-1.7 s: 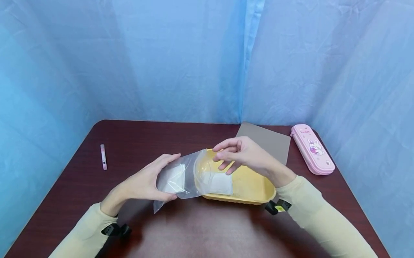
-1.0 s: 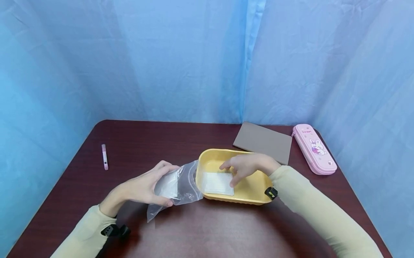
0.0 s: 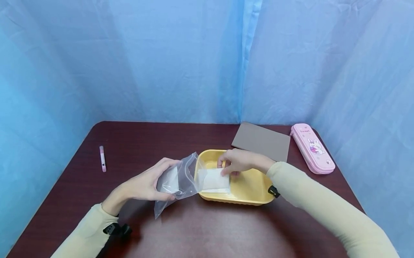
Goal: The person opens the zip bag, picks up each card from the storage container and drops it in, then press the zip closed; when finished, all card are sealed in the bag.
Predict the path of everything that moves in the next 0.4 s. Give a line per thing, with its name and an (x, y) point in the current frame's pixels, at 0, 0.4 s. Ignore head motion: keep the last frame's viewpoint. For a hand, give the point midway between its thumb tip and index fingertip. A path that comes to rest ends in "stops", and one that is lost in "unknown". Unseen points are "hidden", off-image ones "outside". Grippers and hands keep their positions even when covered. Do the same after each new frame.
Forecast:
white card: (214, 179) (216, 161)
right hand: (225, 172) (233, 159)

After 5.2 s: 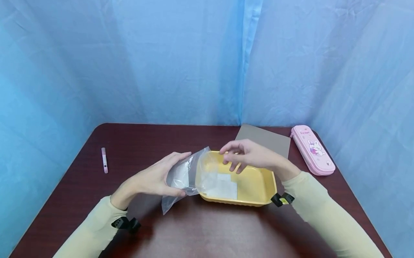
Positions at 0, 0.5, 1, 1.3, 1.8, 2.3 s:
clear plastic zip bag: (189, 176) (181, 180) stops
white card: (222, 189) (222, 189) (221, 188) (221, 185) (221, 185) (224, 180)
right hand: (226, 159) (233, 180) (235, 182) (232, 181) (235, 181) (232, 172)

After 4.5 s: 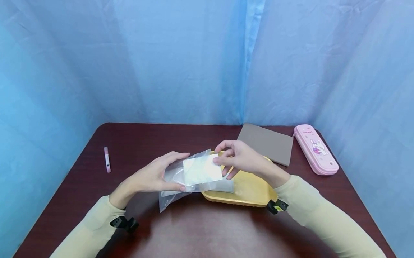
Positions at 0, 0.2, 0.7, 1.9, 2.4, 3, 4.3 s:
white card: (202, 170) (199, 169) (193, 173) hidden hidden hidden hidden
right hand: (218, 159) (215, 159) (210, 161) (231, 175) (227, 179) (232, 176) (230, 168)

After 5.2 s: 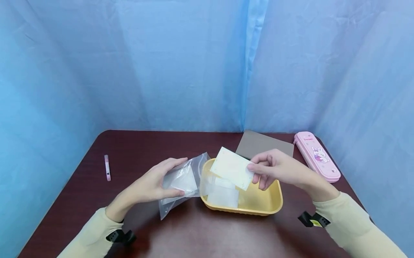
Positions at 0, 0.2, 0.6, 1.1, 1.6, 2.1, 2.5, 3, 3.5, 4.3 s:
clear plastic zip bag: (185, 183) (188, 183) (190, 187) (194, 187) (193, 187) (194, 187) (188, 184) (190, 189) (188, 191) (186, 193)
white card: (233, 168) (233, 176) (220, 183) (208, 183) (203, 183) (198, 184) hidden hidden hidden hidden
left hand: (189, 175) (193, 177) (198, 181) (198, 182) (199, 182) (200, 180) (191, 175) (192, 179) (191, 181) (189, 183)
right hand: (252, 171) (250, 175) (240, 180) (221, 172) (222, 176) (225, 179) (235, 169) (237, 189) stops

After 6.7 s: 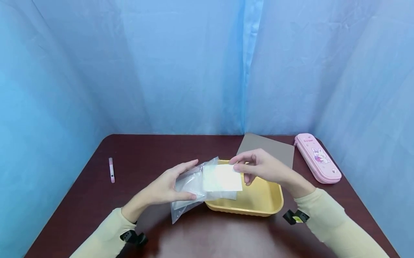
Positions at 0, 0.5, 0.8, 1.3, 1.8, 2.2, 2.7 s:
clear plastic zip bag: (196, 186) (197, 185) (197, 183) (199, 182) (200, 180) (199, 181) (196, 175)
white card: (223, 178) (212, 178) (214, 175) (211, 177) (206, 177) (202, 178) hidden
right hand: (235, 168) (225, 166) (226, 164) (223, 163) (226, 173) (225, 177) (234, 175)

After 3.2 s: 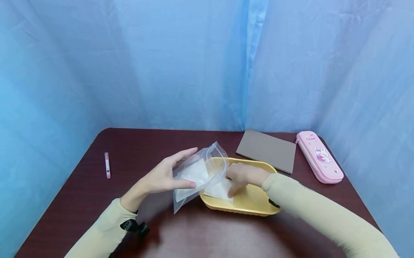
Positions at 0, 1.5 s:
clear plastic zip bag: (199, 174) (191, 180)
white card: (219, 189) (226, 175)
left hand: (200, 166) (194, 173)
right hand: (234, 188) (236, 169)

